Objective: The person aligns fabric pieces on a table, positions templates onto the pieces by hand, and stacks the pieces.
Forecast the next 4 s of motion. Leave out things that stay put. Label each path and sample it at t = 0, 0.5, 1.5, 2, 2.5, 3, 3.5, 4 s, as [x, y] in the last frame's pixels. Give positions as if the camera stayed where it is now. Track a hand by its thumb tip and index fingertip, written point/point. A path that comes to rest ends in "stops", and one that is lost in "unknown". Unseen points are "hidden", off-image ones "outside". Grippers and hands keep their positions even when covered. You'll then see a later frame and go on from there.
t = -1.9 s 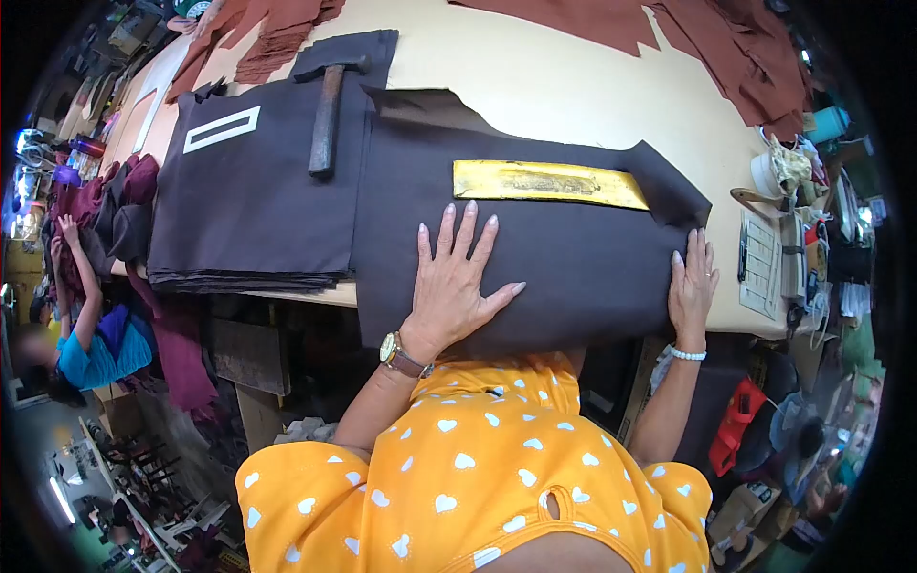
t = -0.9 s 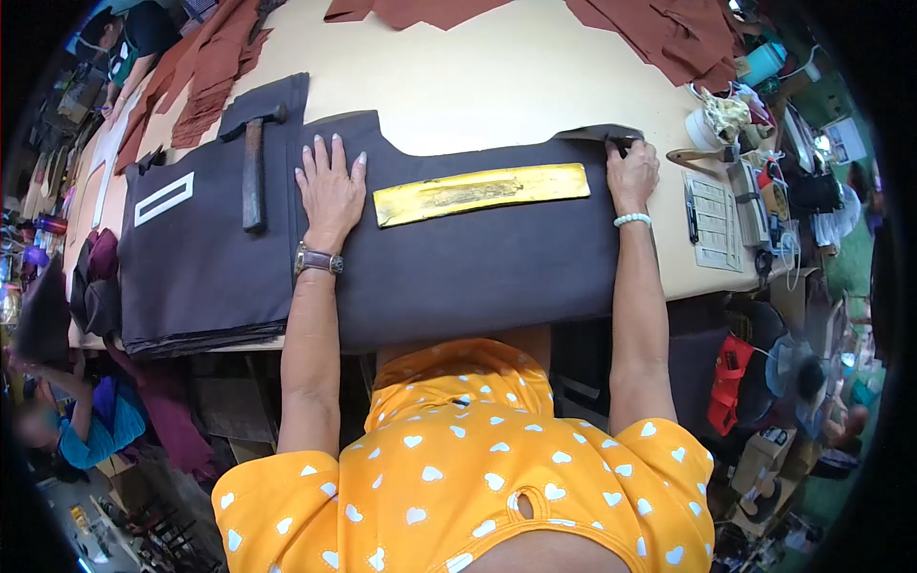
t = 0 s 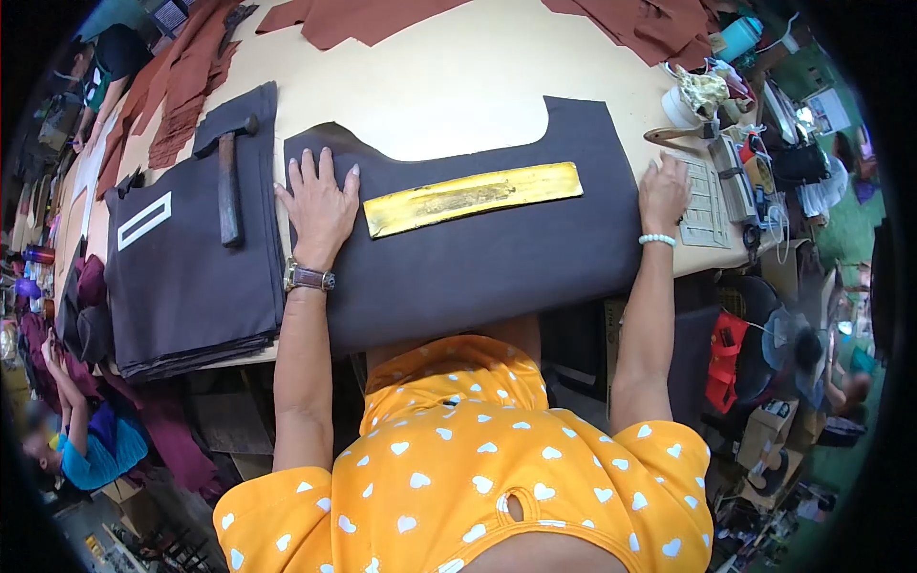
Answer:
yellow strip template: [474, 195] [474, 195] [474, 195] [474, 195] [467, 191] [463, 176] stops
left hand: [352, 172]/[321, 149] [351, 165]/[346, 133] unknown
right hand: [651, 162]/[660, 155] [665, 172]/[671, 172] [583, 118]/[580, 115] [593, 134]/[595, 118] [587, 187]/[589, 169] [588, 189]/[586, 162] [591, 186]/[591, 160] [594, 185]/[596, 161]

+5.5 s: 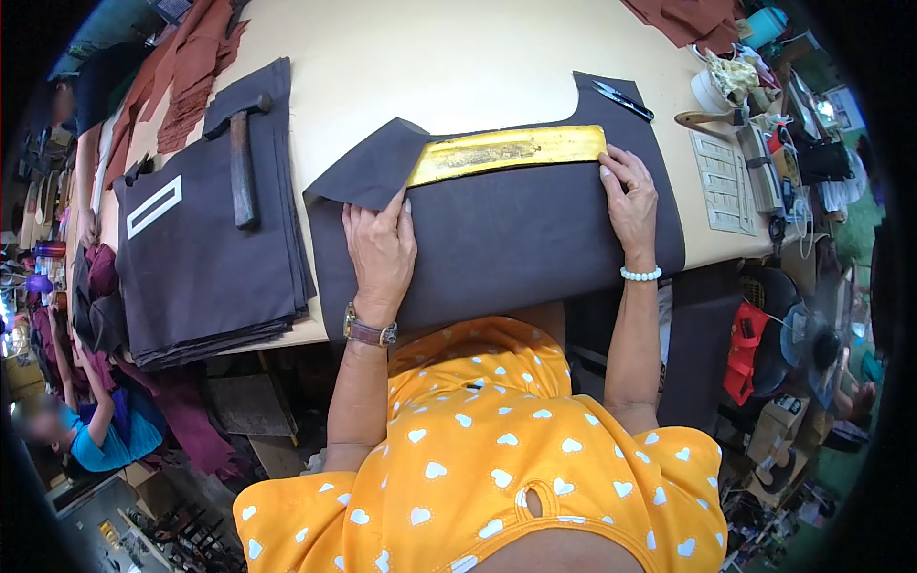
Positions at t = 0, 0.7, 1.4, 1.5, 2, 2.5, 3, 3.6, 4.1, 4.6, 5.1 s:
white rectangular slotted frame: hidden hidden [744, 189] [744, 189] [776, 151] [515, 194] [509, 190] stops
left hand: [403, 208]/[399, 185] [419, 205]/[421, 169] [435, 189]/[441, 161] [434, 188]/[440, 161] [435, 180]/[441, 161] [419, 176]/[416, 131] [435, 198]/[422, 133] [437, 198]/[422, 134] [438, 200]/[425, 135] [434, 218]/[450, 204] [417, 225]/[451, 201]
right hand: [604, 169]/[600, 156] [594, 166]/[596, 152] [747, 223]/[755, 224] [746, 223]/[754, 224] [771, 204]/[774, 193] [575, 183]/[585, 153] [571, 173]/[584, 144] [580, 175]/[599, 148] [578, 175]/[596, 153] [519, 183]/[523, 178] [550, 191]/[548, 161]

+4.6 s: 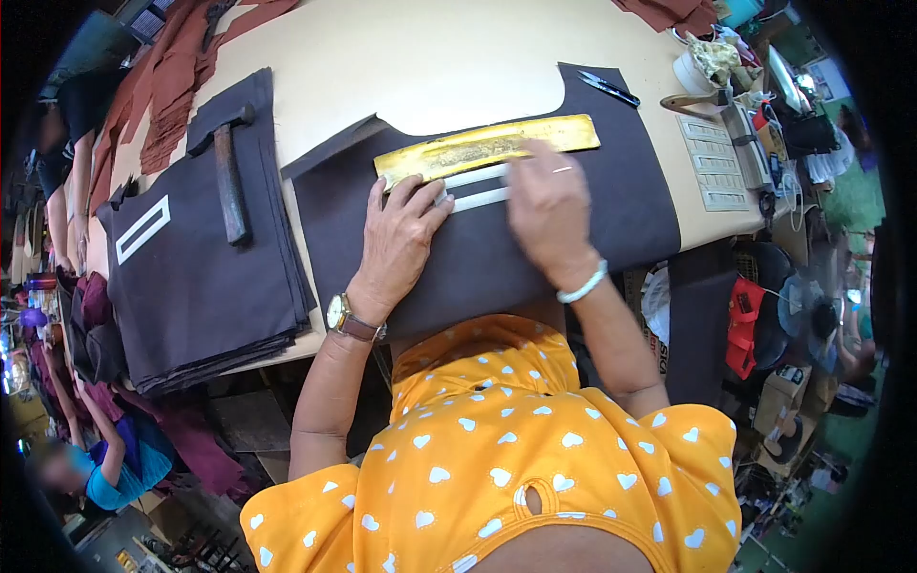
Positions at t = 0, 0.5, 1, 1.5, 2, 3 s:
yellow strip template: [487, 148] [487, 148] [487, 148] [487, 148] [487, 148] [647, 106]
thread snips: [610, 89] [610, 89] [610, 89] [610, 89] [654, 108] [678, 140]
left hand: [430, 219]/[445, 203] [413, 227]/[446, 200] [416, 234]/[447, 200] [413, 242]/[424, 209] [357, 206]/[321, 187] [343, 219]/[333, 199]
right hand: [514, 177]/[517, 172] [545, 183]/[540, 153] [489, 221]/[486, 179] [618, 183]/[620, 158] [646, 120]/[640, 110] [651, 161]/[671, 163]

